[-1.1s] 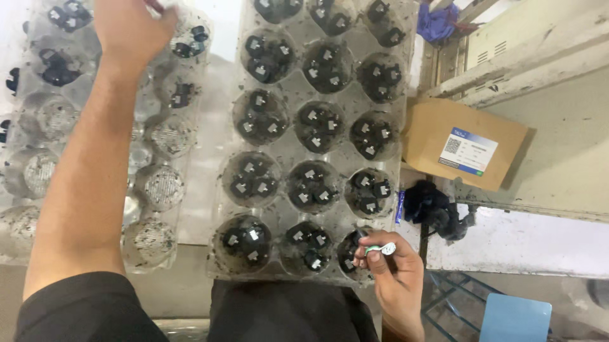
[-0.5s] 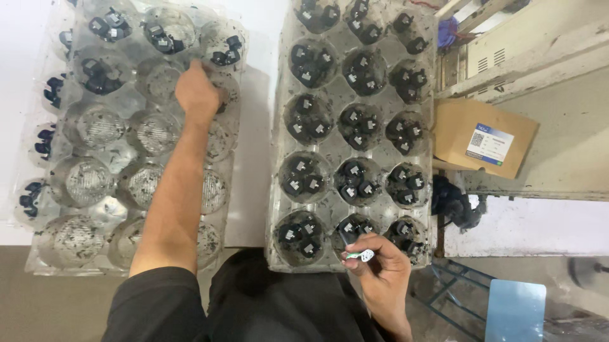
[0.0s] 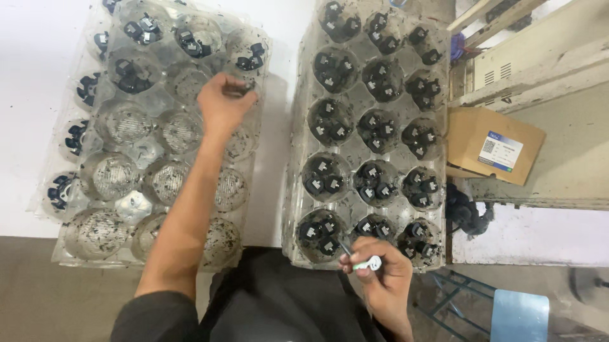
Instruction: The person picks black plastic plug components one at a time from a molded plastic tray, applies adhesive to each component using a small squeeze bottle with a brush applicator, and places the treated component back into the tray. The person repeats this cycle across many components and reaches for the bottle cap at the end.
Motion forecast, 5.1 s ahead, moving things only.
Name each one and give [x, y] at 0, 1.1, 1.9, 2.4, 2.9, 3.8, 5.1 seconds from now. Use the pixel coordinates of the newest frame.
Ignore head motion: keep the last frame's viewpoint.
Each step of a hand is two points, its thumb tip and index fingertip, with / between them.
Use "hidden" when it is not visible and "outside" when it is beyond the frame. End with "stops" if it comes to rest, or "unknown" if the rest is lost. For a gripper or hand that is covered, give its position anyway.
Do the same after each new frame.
small adhesive tube with nozzle: [363, 263] [344, 276] [340, 276] [362, 272] [354, 282] [349, 275] [445, 266]
black plastic plug component: [235, 90] [309, 240] [307, 239] [312, 246] [314, 257] [317, 252] [400, 67]
left hand: [255, 94]/[244, 86] [301, 254]/[315, 218] [308, 259]/[315, 220] [302, 258]/[319, 231] [301, 265]/[329, 249] [307, 260]/[332, 246] [400, 77]/[387, 60]
right hand: [353, 266]/[354, 259] [339, 267]/[335, 276] [337, 271]/[333, 277] [356, 277]/[359, 259] [351, 282]/[345, 277] [347, 272]/[338, 271] [444, 272]/[437, 262]

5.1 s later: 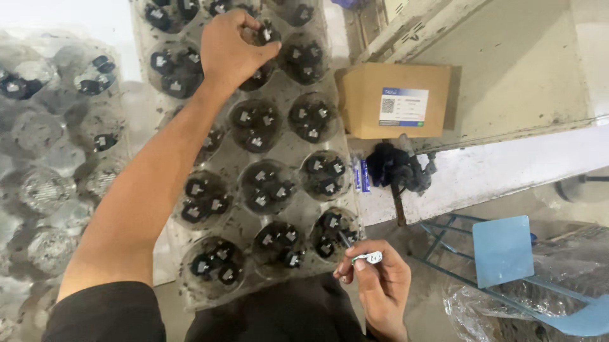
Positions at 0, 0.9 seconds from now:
small adhesive tube with nozzle: [361, 256] [382, 230]
left hand: [274, 46]/[253, 30] [282, 24]/[246, 1]
right hand: [360, 262]/[352, 253] [384, 235]/[376, 227]

